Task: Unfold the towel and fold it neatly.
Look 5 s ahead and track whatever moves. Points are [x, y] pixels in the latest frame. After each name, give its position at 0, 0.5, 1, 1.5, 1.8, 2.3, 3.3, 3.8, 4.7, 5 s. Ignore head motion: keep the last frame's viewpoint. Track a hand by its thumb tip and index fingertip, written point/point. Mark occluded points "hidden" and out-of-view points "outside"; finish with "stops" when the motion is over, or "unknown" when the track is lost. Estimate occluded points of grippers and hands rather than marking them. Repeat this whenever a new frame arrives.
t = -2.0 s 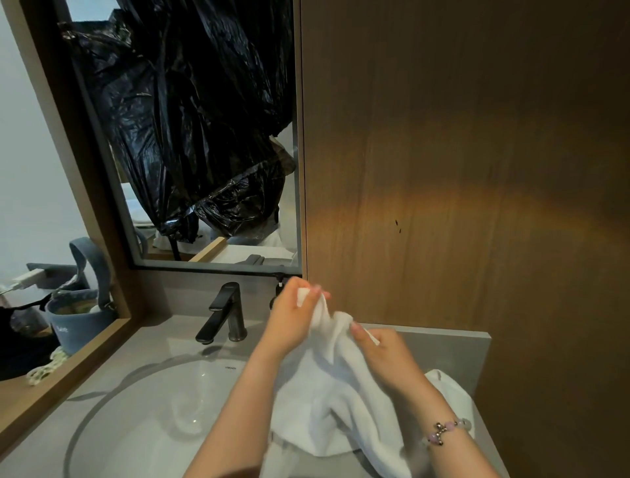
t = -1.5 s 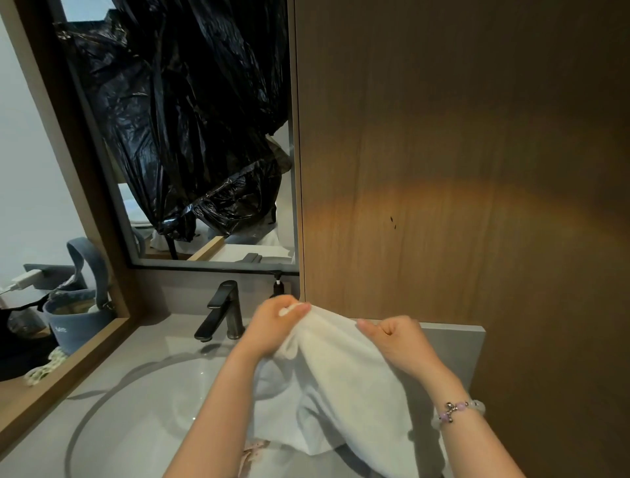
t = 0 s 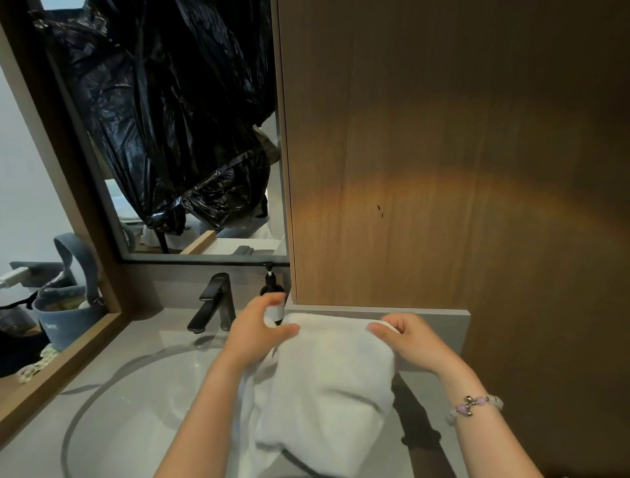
white towel: [323, 389] [321, 410] [315, 405] [296, 400] [293, 395] [318, 386] [339, 402] [342, 409] [344, 403] [340, 407]
left hand: [299, 322]/[290, 296] [323, 316]/[317, 329] [338, 332]/[318, 340] [299, 311]/[278, 324] [265, 297]/[251, 316] [280, 314]/[266, 333] [336, 329]/[329, 312] [340, 336]/[349, 306] [346, 323]/[342, 336] [355, 322]/[358, 336]
right hand: [365, 325]/[390, 345] [344, 326]/[363, 343] [328, 327]/[366, 347] [335, 356]/[377, 359] [355, 350]/[387, 352] [402, 322]/[392, 324] [356, 336]/[351, 331] [361, 336]/[351, 328] [381, 325]/[369, 318] [371, 329]/[355, 321]

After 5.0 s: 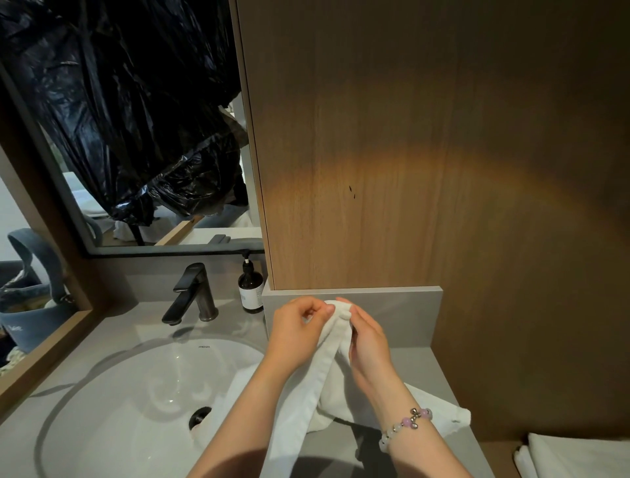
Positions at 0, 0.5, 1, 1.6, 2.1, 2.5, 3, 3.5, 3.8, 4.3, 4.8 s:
white towel: [317, 386] [317, 388] [316, 390] [341, 377] [361, 361] [371, 363] [351, 370] [324, 384] [315, 390] [315, 385] [325, 375]
left hand: [329, 303]/[332, 317] [321, 293]/[322, 309] [332, 305]/[333, 311] [368, 295]/[358, 306] [363, 291]/[339, 309] [331, 330]/[315, 336] [301, 326]/[292, 342] [309, 310]/[297, 325] [323, 295]/[318, 311] [310, 312]/[278, 323] [274, 302]/[267, 319]
right hand: [346, 310]/[330, 302] [338, 306]/[320, 305] [359, 292]/[339, 294] [377, 241]/[359, 239] [411, 230]/[392, 225] [424, 242]/[412, 237] [432, 261]/[421, 256] [380, 275]/[382, 283] [317, 303]/[319, 312] [341, 304]/[354, 322] [362, 296]/[366, 307]

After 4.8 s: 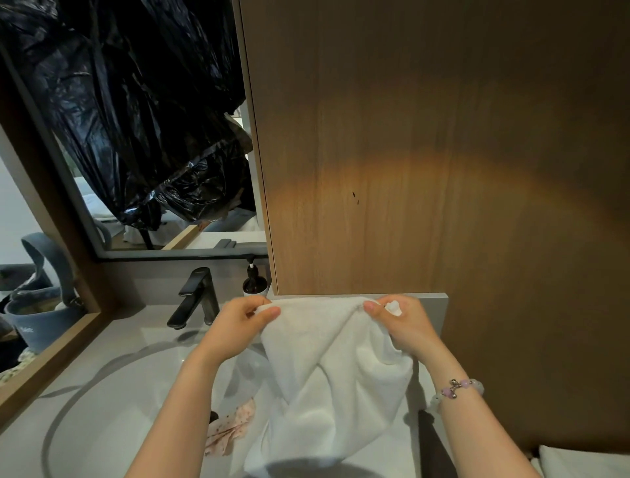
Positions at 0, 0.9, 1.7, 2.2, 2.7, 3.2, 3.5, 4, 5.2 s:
white towel: [327, 382] [356, 399] outside [362, 439] [363, 426] [366, 438] outside [407, 406] [351, 430]
left hand: [277, 308]/[270, 325] [243, 320]/[239, 320] [230, 362]/[223, 357] [259, 350]/[249, 346] [268, 353]/[261, 353] [282, 353]/[285, 361] [280, 368]/[284, 382] [236, 268]/[242, 271] [247, 332]/[243, 336]
right hand: [365, 303]/[369, 314] [475, 308]/[466, 303] [524, 386]/[524, 373] [447, 356]/[445, 354] [436, 351]/[439, 357] [453, 352]/[454, 360] [497, 381]/[495, 383] [590, 280]/[588, 285] [441, 336]/[453, 346]

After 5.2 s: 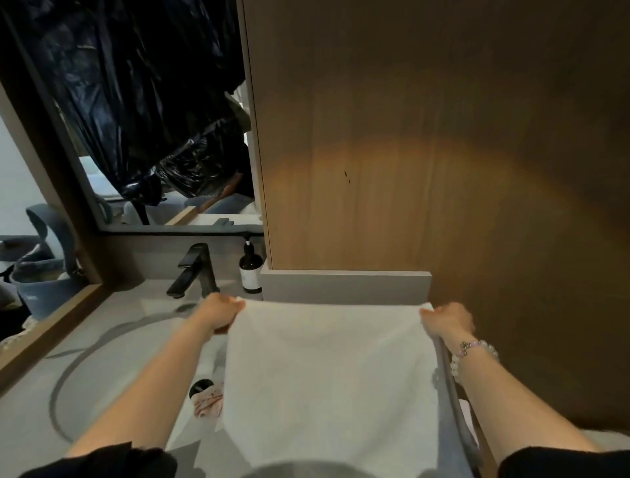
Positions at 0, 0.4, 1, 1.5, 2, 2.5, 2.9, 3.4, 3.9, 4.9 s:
white towel: [335, 389] [336, 393] [343, 394] [351, 406] [363, 402] [362, 406] [357, 409] [361, 411] [359, 404] [356, 418]
left hand: [241, 300]/[238, 305] [259, 321]/[257, 328] [264, 328]/[260, 338] [257, 363]/[264, 367] [280, 395]/[277, 365] [262, 409]/[271, 401] [254, 411]/[257, 422] [249, 473]/[247, 476] outside outside
right hand: [422, 309]/[432, 319] [420, 328]/[422, 336] [414, 331]/[421, 340] [380, 345]/[383, 342] [310, 358]/[307, 350] [300, 355]/[304, 348] [293, 370]/[291, 356] [277, 381]/[283, 360] [276, 386]/[284, 361] [286, 393]/[284, 372]

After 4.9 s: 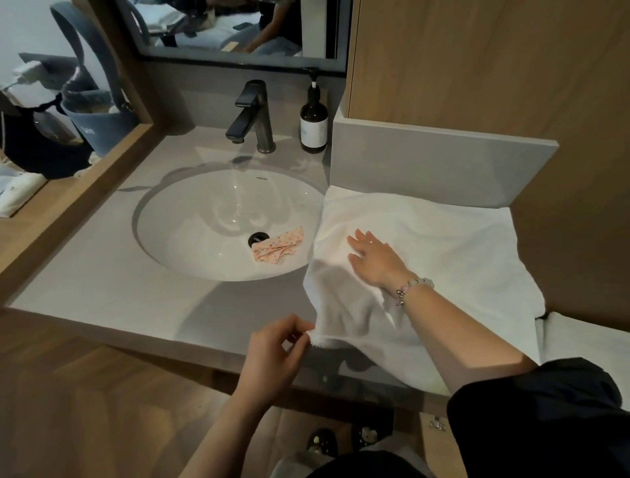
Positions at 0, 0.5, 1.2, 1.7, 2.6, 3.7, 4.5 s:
white towel: [421, 284] [423, 284] [424, 287] [426, 298] [405, 289] [409, 266] [422, 271]
left hand: [312, 334]/[317, 340] [298, 358]/[305, 358] [307, 367]/[331, 397] [276, 356]/[273, 347] [472, 281]/[456, 266] [522, 244]/[511, 241] [515, 228]/[515, 227]
right hand: [351, 252]/[348, 234] [351, 254]/[348, 235] [352, 278]/[342, 263] [425, 261]/[443, 235] [546, 289]/[545, 294] [531, 286]/[521, 287] [532, 287]/[523, 288]

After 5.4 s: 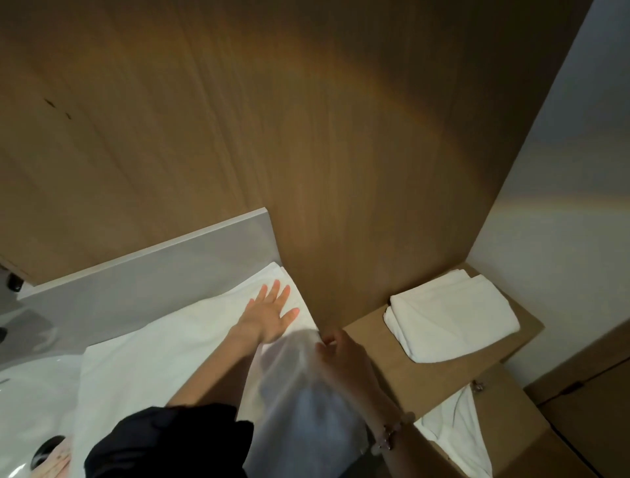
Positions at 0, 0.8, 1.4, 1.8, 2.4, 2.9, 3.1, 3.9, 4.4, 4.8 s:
white towel: [212, 384] [213, 390] [218, 422] [216, 431] [223, 435] [221, 442] [225, 444] [228, 446] [220, 448] [218, 447]
left hand: [297, 307]/[287, 282] [300, 323]/[284, 295] [296, 378]/[272, 347] [271, 390]/[252, 361] outside outside outside outside outside outside
right hand: [316, 335]/[315, 346] [318, 372]/[320, 382] [327, 415]/[337, 415] [357, 434]/[363, 446] [347, 421]/[347, 422] [360, 450]/[355, 424] [364, 451]/[369, 440] [376, 471]/[382, 469] [348, 414]/[358, 426] [316, 366]/[323, 382]

